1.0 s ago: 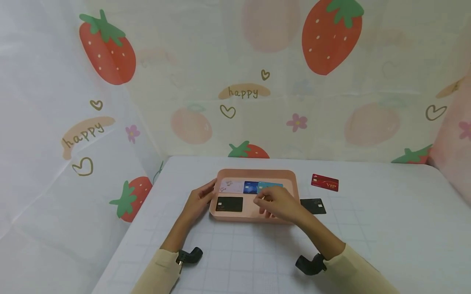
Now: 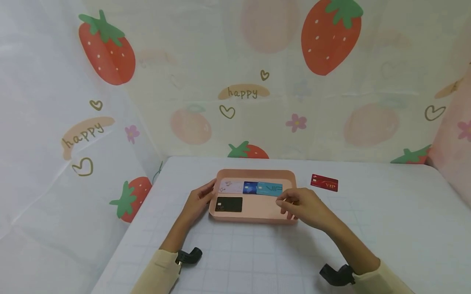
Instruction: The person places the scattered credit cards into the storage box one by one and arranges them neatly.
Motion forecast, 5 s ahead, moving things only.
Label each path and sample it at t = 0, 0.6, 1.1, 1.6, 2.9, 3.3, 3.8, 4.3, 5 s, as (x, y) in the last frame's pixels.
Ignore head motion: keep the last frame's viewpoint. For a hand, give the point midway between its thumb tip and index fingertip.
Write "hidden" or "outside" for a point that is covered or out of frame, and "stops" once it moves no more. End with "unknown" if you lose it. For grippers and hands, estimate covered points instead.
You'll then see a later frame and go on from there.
right hand: (270, 200) (278, 201) (285, 198) (299, 190) (303, 200) (304, 200) (304, 205) stops

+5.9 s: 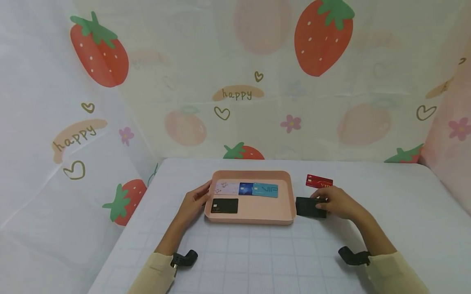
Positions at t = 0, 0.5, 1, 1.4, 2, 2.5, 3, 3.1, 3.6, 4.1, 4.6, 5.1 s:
black credit card: (311, 207) (316, 202) (320, 195) (317, 192) (308, 194) (295, 197) (286, 195) (285, 195) (274, 198) (267, 200) (260, 203) (255, 205)
right hand: (305, 200) (309, 195) (314, 187) (311, 185) (304, 186) (293, 189) (284, 188) (282, 188) (272, 189) (264, 191) (258, 193) (255, 195)

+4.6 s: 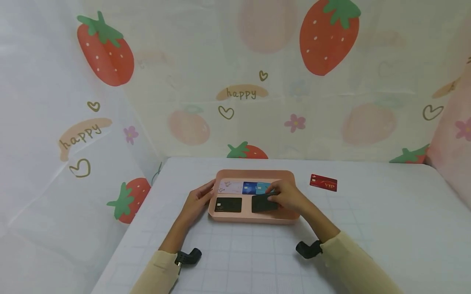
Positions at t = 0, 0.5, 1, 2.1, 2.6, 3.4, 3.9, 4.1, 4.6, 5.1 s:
black credit card: (264, 203) (259, 204) (256, 205) stops
right hand: (262, 192) (259, 194) (256, 195) (255, 195) (256, 195) (258, 195) (265, 193) (268, 192) (282, 183) (294, 177)

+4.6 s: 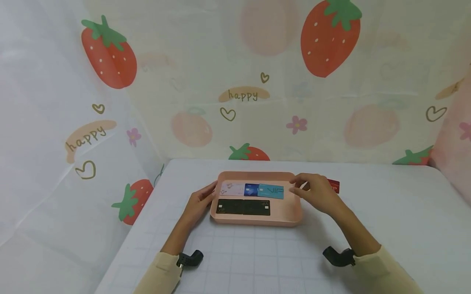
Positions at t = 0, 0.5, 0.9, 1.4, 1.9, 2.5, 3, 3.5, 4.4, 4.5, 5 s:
right hand: (283, 184) (295, 179) (304, 175) (316, 174) (323, 180) (326, 182) (323, 186) (325, 186) (326, 182) (326, 181) (325, 176)

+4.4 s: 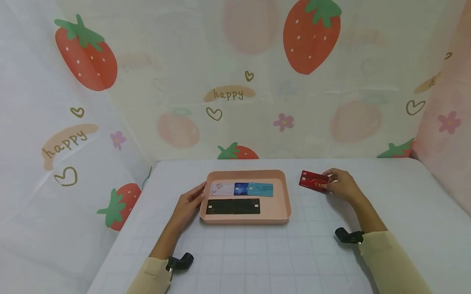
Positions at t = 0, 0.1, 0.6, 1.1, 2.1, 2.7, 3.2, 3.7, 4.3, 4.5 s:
red VIP card: (313, 181) (314, 181) (314, 175) (308, 170) (291, 175) (278, 187) (269, 195) (263, 199) (260, 202) (260, 203)
right hand: (314, 178) (314, 177) (313, 172) (308, 166) (292, 171) (279, 181) (271, 186) (264, 189) (262, 192) (262, 194)

